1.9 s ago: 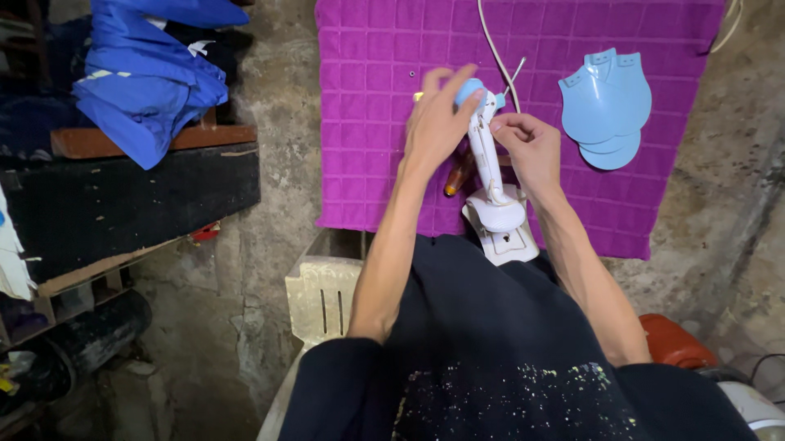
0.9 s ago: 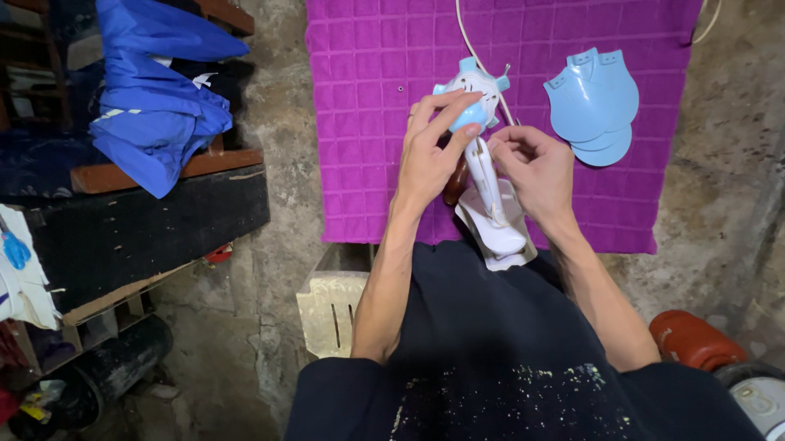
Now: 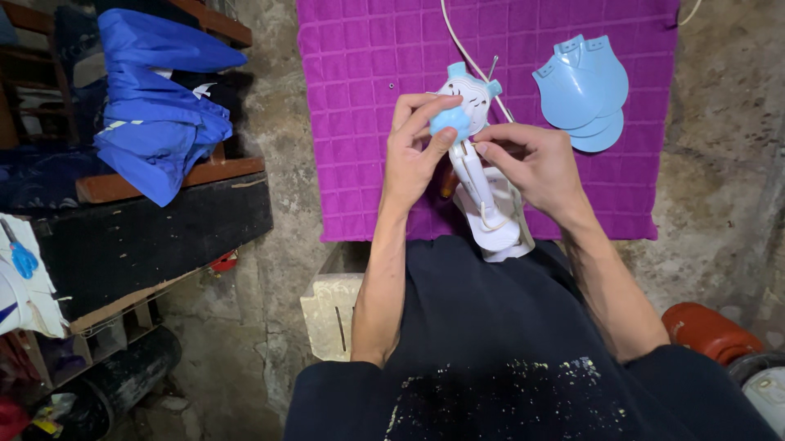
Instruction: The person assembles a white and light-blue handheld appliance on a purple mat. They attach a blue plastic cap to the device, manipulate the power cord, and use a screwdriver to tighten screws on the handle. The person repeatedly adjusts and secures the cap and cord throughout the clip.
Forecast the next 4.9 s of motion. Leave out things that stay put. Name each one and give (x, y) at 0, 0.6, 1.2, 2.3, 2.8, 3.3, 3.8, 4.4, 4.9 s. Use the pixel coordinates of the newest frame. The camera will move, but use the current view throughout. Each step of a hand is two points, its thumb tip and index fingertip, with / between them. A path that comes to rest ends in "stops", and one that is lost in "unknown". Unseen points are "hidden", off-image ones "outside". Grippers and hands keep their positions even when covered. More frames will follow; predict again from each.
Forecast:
white and light-blue clip fan: (470, 169) (467, 167) (472, 165) (448, 159) (436, 163) (432, 165) (439, 171) stops
left hand: (456, 130)/(456, 104) (451, 127)/(447, 99) (465, 128)/(451, 100) (432, 126)/(421, 90) (420, 132)/(429, 113) (415, 133)/(420, 114) (419, 127)/(421, 115) (411, 129)/(405, 117) (421, 123)/(417, 113)
right hand: (483, 148)/(478, 137) (475, 134)/(465, 134) (484, 124)/(476, 128) (444, 162)/(450, 160) (436, 166)/(440, 157) (431, 171)/(436, 164) (436, 170)/(440, 162) (441, 179)/(435, 166) (445, 174)/(440, 164)

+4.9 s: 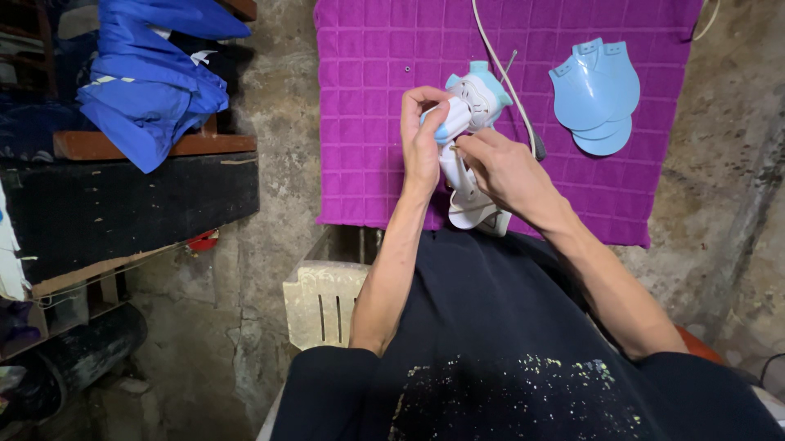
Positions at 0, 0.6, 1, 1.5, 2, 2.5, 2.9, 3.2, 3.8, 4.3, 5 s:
white and light-blue clip fan: (453, 157) (453, 155) (500, 141) (514, 135) (528, 136) (551, 118) (537, 128) (530, 127) (509, 122) (541, 140) (501, 144)
left hand: (444, 107)/(440, 96) (426, 111)/(425, 100) (482, 91)/(489, 76) (489, 83)/(485, 74) (519, 81)/(513, 76) (564, 86)/(556, 73) (539, 74)/(531, 60) (530, 72)/(515, 62) (495, 74)/(488, 66) (597, 75)/(562, 61) (539, 73)/(513, 70)
right hand: (465, 160)/(461, 149) (460, 156)/(458, 144) (514, 125)/(508, 117) (529, 116)/(523, 112) (534, 131)/(534, 116) (558, 126)/(553, 138) (559, 114)/(545, 139) (550, 113)/(542, 136) (529, 103)/(516, 121) (563, 94)/(528, 108) (511, 102)/(488, 122)

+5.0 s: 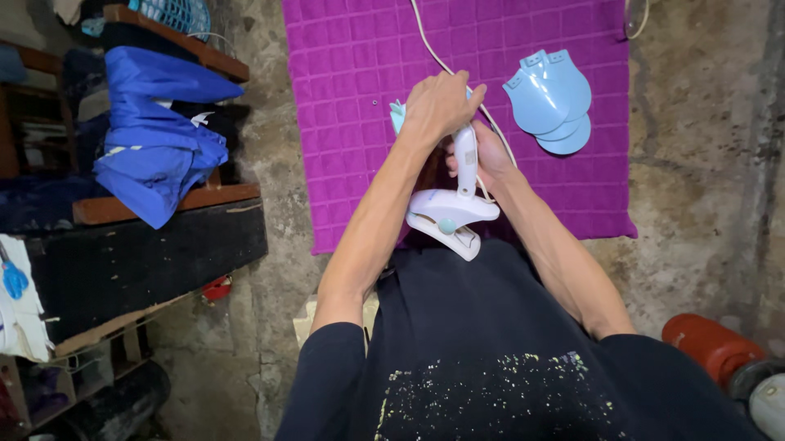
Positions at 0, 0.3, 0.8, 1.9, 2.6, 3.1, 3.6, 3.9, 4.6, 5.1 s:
left hand: (483, 87)/(462, 88) (473, 86)/(455, 91) (478, 99)/(472, 79) (493, 105)/(474, 95) (493, 100)/(468, 100) (493, 105)/(467, 83) (490, 105)/(470, 98) (491, 108)/(472, 90) (481, 103)/(466, 103) (478, 109)/(466, 101)
right hand: (468, 116)/(450, 137) (466, 119)/(447, 133) (472, 120)/(454, 118) (474, 157)/(466, 125) (471, 159)/(468, 133) (468, 162)/(468, 133) (471, 164)/(468, 133) (469, 164)/(470, 136) (478, 138)/(468, 132) (474, 132)/(462, 126)

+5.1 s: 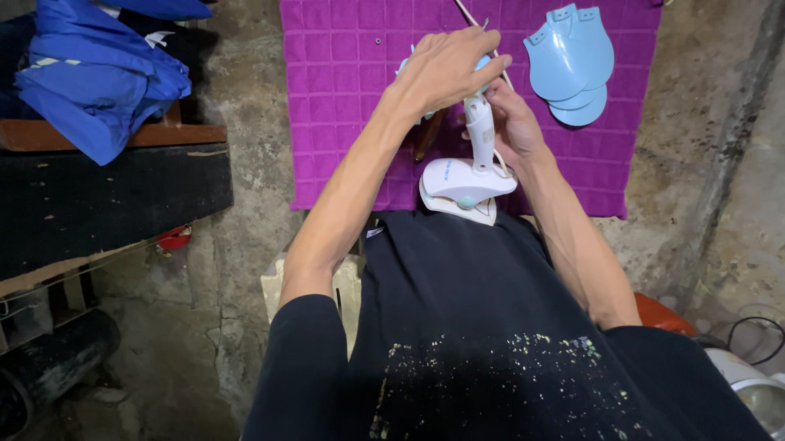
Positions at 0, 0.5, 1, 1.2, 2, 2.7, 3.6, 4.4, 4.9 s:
white and light-blue clip fan: (480, 125) (480, 124) (482, 125) (483, 127) (478, 122) (454, 117) (465, 131) (467, 126) (468, 123)
left hand: (504, 61)/(488, 51) (505, 45)/(479, 40) (506, 53)/(478, 43) (508, 60)/(479, 42) (481, 64)/(476, 51) (441, 51)/(461, 66) (452, 68)/(478, 81) (457, 61)/(481, 74) (455, 61)/(482, 73)
right hand: (489, 90)/(475, 82) (494, 86)/(484, 92) (490, 93)/(482, 92) (488, 92)/(479, 88) (492, 91)/(490, 90) (472, 110)/(469, 101) (483, 124)/(484, 112) (478, 110)/(487, 111) (487, 98)/(483, 115)

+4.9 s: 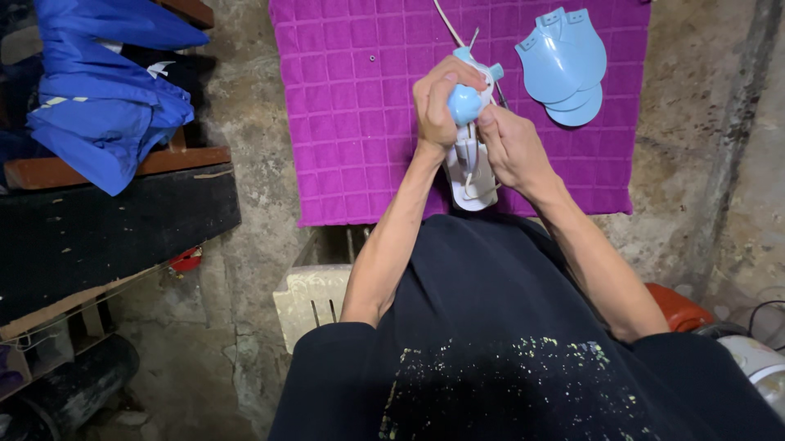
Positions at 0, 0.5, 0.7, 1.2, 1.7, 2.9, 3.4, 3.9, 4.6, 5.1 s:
white and light-blue clip fan: (467, 137) (472, 139) (471, 138) (469, 137) (468, 138) (475, 134) (464, 125) (442, 125) (479, 75) (448, 91)
left hand: (450, 78)/(477, 87) (455, 80)/(480, 87) (456, 79)/(482, 86) (449, 75)/(478, 86) (448, 76)/(478, 85) (452, 73)/(483, 82) (422, 73)/(441, 77) (410, 86)/(421, 85) (413, 33)/(412, 45) (412, 33)/(410, 51)
right hand: (483, 112)/(481, 127) (483, 121)/(490, 137) (493, 108)/(494, 148) (491, 117)/(482, 129) (481, 129)/(474, 114) (508, 120)/(496, 128) (492, 112)/(484, 120) (465, 109)/(462, 124) (468, 66)/(477, 55) (464, 50)/(475, 54)

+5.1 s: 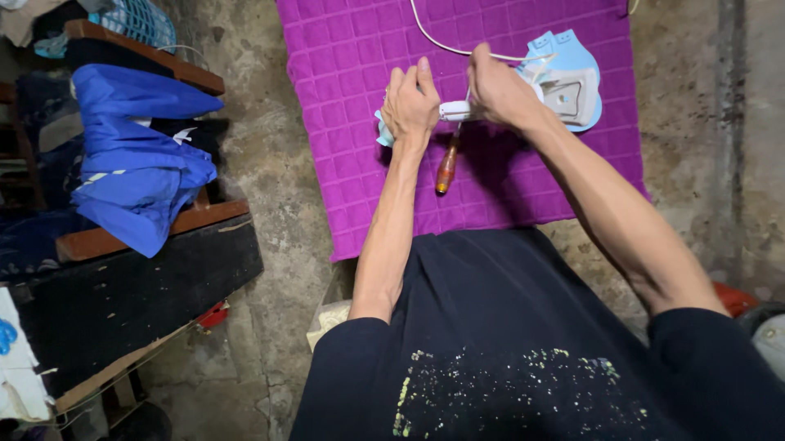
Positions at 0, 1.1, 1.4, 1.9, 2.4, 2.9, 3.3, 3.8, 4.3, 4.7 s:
white and light-blue clip fan: (464, 110) (481, 108) (480, 113) (476, 117) (474, 127) (482, 143) (478, 145) (480, 142) (489, 159) (489, 167)
left hand: (427, 64)/(424, 80) (434, 60)/(434, 85) (435, 62)/(437, 83) (442, 51)/(442, 75) (452, 48)/(446, 85) (452, 57)/(447, 93) (456, 106)/(459, 107) (468, 102)/(466, 124) (467, 128)/(462, 146) (466, 124)/(466, 134)
right hand: (474, 72)/(484, 74) (458, 122)/(498, 118) (460, 118)/(484, 122) (453, 103)/(482, 123) (459, 110)/(463, 129) (462, 125)/(472, 140) (481, 94)/(474, 119) (481, 96)/(461, 124) (481, 116)/(472, 147) (469, 139)/(462, 140)

